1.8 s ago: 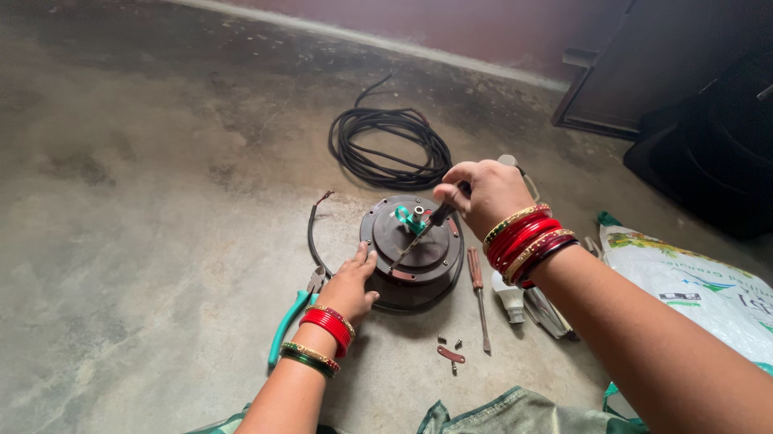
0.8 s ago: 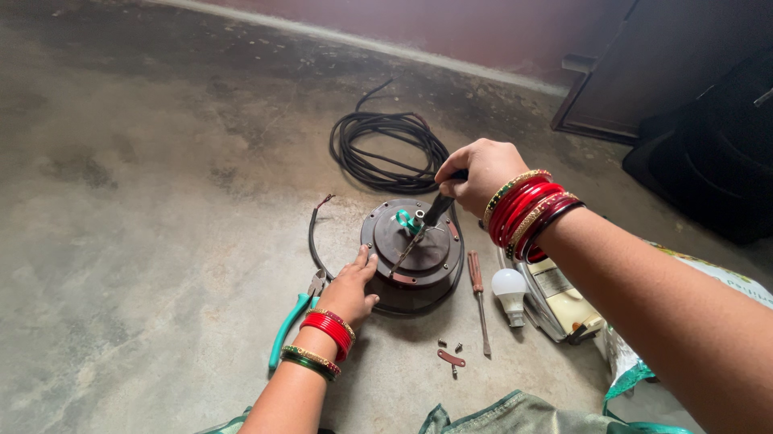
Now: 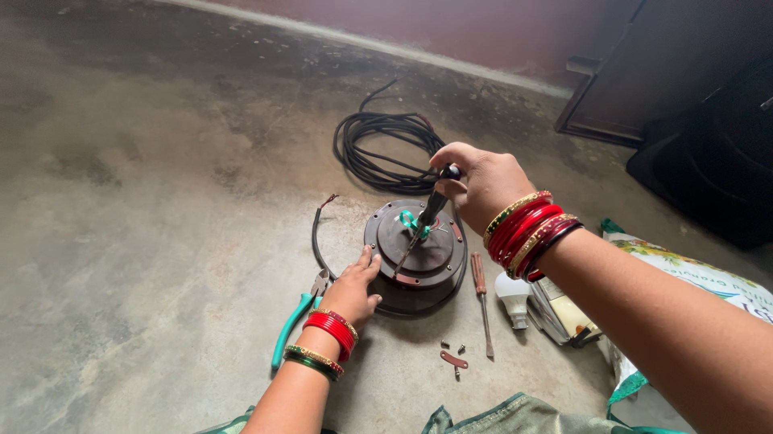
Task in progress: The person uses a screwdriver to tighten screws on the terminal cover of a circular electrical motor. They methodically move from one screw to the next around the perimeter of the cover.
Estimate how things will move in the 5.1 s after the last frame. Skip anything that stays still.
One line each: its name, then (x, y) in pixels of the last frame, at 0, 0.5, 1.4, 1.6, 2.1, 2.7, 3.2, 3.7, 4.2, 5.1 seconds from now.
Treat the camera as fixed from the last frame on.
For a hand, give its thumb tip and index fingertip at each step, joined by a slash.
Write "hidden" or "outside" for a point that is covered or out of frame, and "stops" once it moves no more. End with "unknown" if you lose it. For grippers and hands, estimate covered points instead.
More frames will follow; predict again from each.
left hand: (377, 300)/(378, 257) (378, 300)/(378, 256) (377, 299)/(379, 255) (377, 299)/(379, 254) (378, 298)/(379, 254) (377, 297)/(378, 253) (384, 287)/(384, 253) (392, 281)/(390, 268) (389, 281)/(389, 268) (409, 258)/(408, 255)
right hand: (437, 186)/(436, 170) (436, 183)/(436, 175) (428, 174)/(444, 158) (429, 185)/(437, 165) (437, 185)/(457, 161) (443, 189)/(460, 162) (443, 191)/(445, 157) (417, 197)/(429, 167) (419, 193)/(422, 177) (409, 210)/(424, 203)

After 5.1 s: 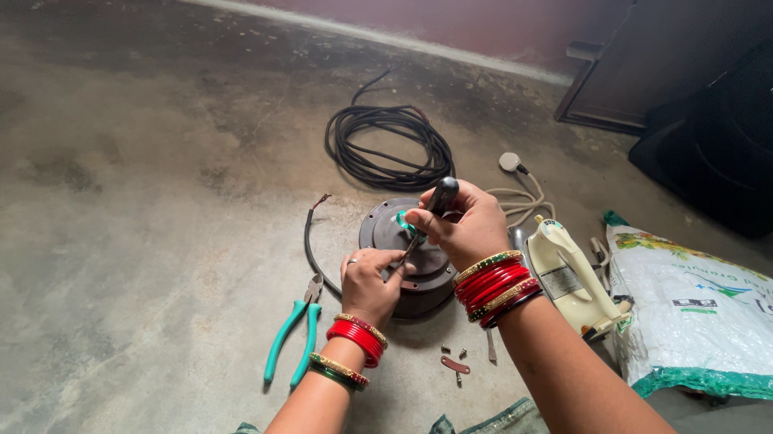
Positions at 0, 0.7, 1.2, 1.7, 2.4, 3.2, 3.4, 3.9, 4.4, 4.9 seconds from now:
left hand: (409, 264)/(407, 261) (404, 273)/(402, 258) (391, 289)/(384, 255) stops
right hand: (408, 216)/(424, 208) (415, 218)/(428, 194) (419, 209)/(422, 187) (423, 216)/(425, 189) (427, 212)/(429, 184) (417, 216)/(426, 195) (423, 207)/(432, 196) (414, 230)/(432, 214) (410, 234)/(431, 221) (423, 221)/(426, 198)

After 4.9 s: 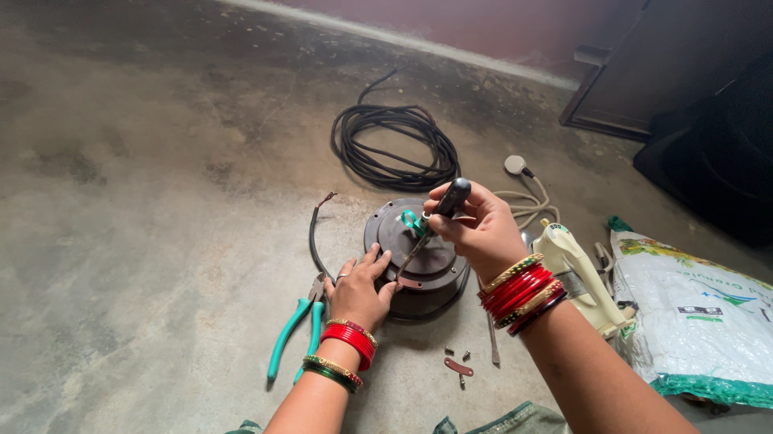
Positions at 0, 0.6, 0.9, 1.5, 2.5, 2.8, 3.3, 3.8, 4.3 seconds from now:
right hand: (431, 220)/(435, 197) (427, 218)/(440, 204) (423, 223)/(430, 203) (427, 216)/(432, 197) (424, 219)/(434, 195) (423, 223)/(444, 211) (426, 219)/(433, 201) (433, 221)/(435, 197) (435, 220)/(438, 191)

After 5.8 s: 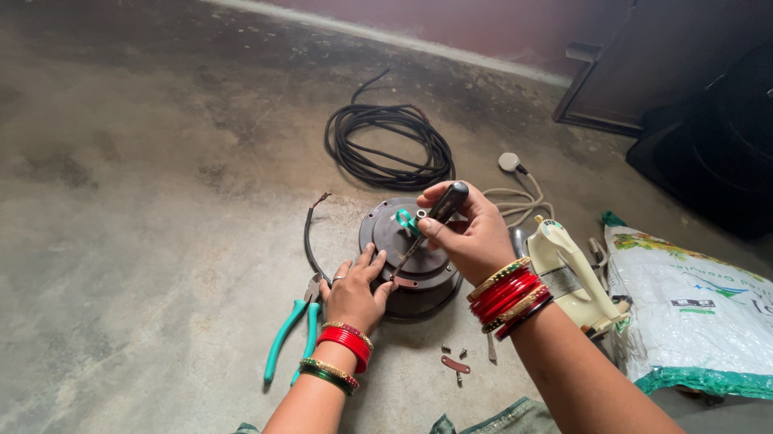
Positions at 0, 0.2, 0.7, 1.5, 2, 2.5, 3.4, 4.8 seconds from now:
black-handled screwdriver: (425, 234) (422, 233) (423, 234) (427, 240) (451, 249) (449, 253) (438, 238) (434, 252)
right hand: (421, 222)/(428, 200) (422, 224)/(424, 199) (421, 221)/(426, 201) (444, 236)/(438, 219) (463, 237)/(480, 234) (458, 228)/(499, 238) (445, 209)/(470, 225) (449, 262)/(451, 244)

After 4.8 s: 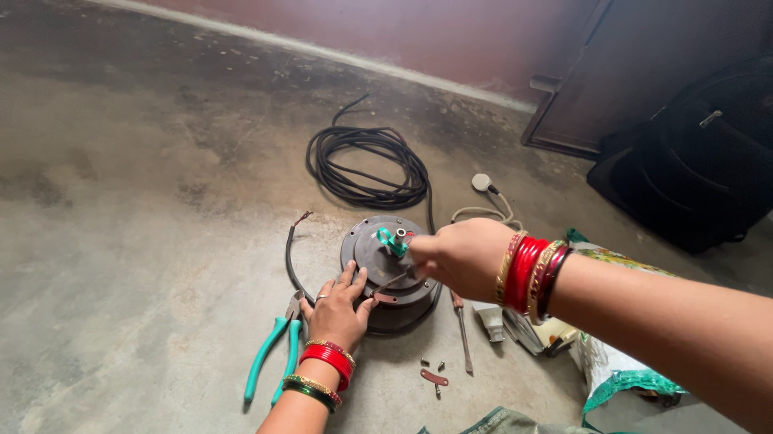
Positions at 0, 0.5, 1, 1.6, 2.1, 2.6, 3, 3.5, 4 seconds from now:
right hand: (427, 275)/(428, 259) (438, 263)/(435, 245) (429, 231)/(467, 258) (400, 239)/(420, 239) (418, 257)/(419, 240) (412, 217)/(439, 239) (419, 271)/(420, 264) (433, 223)/(453, 248) (436, 268)/(436, 252)

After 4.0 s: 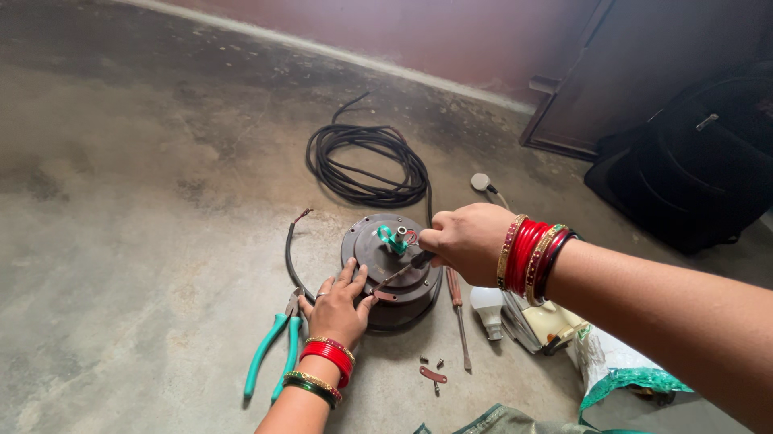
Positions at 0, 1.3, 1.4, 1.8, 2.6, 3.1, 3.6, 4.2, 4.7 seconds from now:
right hand: (436, 266)/(436, 250) (453, 261)/(439, 244) (433, 264)/(429, 244) (416, 235)/(461, 253) (411, 232)/(458, 240) (407, 258)/(425, 247) (417, 274)/(410, 255) (418, 219)/(444, 231) (415, 255)/(432, 254)

